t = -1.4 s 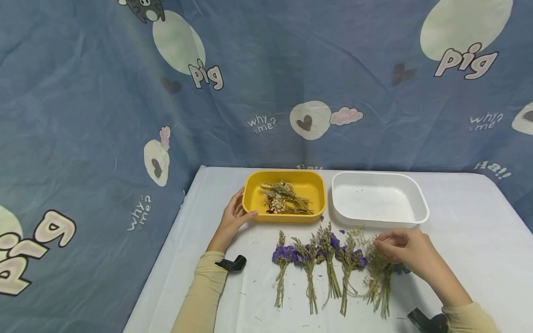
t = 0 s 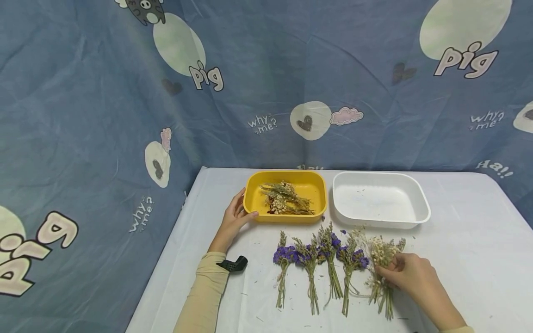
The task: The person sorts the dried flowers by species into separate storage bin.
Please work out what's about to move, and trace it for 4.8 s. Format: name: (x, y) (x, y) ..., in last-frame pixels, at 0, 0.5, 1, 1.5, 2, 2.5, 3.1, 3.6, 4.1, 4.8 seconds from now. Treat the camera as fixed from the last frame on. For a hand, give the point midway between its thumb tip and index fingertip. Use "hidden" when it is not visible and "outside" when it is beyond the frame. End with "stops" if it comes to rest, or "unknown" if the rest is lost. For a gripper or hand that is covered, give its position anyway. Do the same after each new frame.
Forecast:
white dried flower bunch: (380, 263) (383, 263) (384, 259) (384, 255) (381, 250) (374, 236) (360, 216) (342, 200) (328, 187) (311, 176)
right hand: (375, 272) (377, 269) (377, 266) (375, 260) (375, 248) (369, 236) (355, 215) (335, 200) (322, 187) (305, 178)

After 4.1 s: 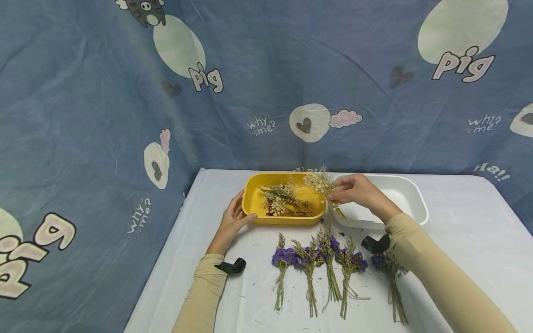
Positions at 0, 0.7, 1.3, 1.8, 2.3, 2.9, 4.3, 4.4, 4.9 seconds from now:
white dried flower bunch: (326, 190) (309, 178) (296, 187) stops
left hand: (243, 201) (243, 201) (243, 201) (243, 201) (243, 201) (243, 201) (257, 247) (263, 256) (270, 267)
right hand: (320, 189) (303, 180) (292, 186) (293, 194) (291, 190) (300, 176) (410, 205) stops

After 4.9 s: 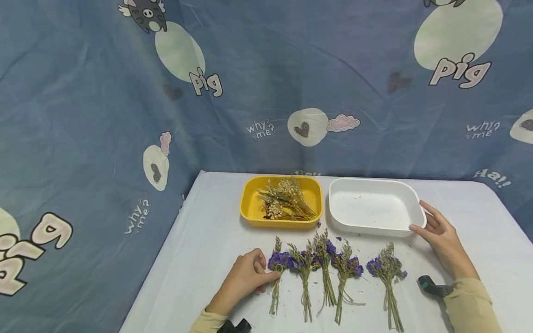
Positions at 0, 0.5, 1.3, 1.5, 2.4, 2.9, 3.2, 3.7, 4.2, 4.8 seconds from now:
purple dried flower bunch: (277, 271) (278, 271) (272, 267) (271, 264) (271, 259) (274, 259) (283, 256) (297, 239) (309, 222) (330, 203)
left hand: (266, 270) (271, 278) (265, 273) (264, 268) (263, 261) (267, 263) (275, 261) (289, 242) (300, 225) (321, 206)

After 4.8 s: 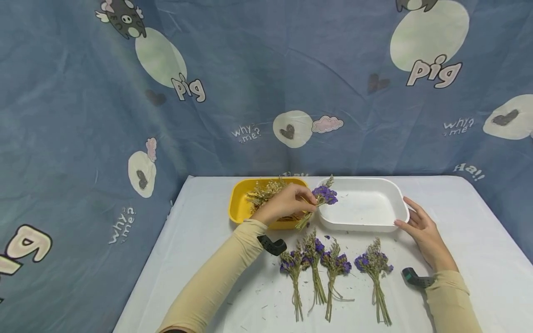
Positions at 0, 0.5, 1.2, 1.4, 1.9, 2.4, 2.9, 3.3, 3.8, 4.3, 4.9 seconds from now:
purple dried flower bunch: (316, 203) (328, 193) (342, 199) (345, 202) (344, 210) stops
left hand: (308, 207) (320, 196) (333, 201) (335, 204) (333, 209) (335, 207) (329, 195) (305, 214) (279, 240) (280, 272) (287, 281)

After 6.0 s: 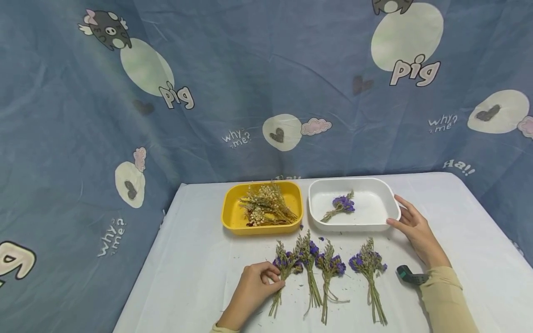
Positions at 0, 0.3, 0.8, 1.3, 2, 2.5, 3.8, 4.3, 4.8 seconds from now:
purple dried flower bunch: (282, 276) (281, 274) (281, 275) (281, 276) (278, 270) (280, 255) (311, 202) (328, 196) (333, 193)
left hand: (275, 278) (273, 277) (273, 278) (272, 279) (271, 275) (272, 258) (304, 203) (320, 196) (325, 194)

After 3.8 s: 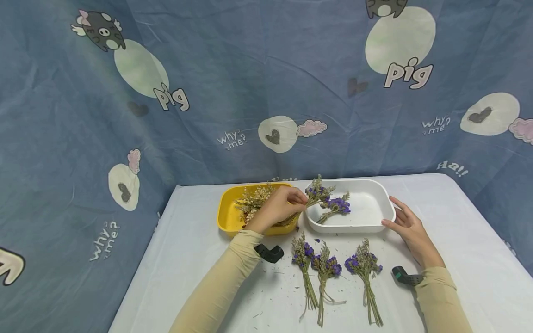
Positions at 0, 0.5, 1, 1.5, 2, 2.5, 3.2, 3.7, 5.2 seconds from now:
purple dried flower bunch: (306, 203) (323, 197) (328, 194) (332, 196) (338, 204) stops
left hand: (300, 205) (316, 198) (321, 196) (324, 198) (327, 204) (321, 201) (301, 212) (293, 240) (298, 272)

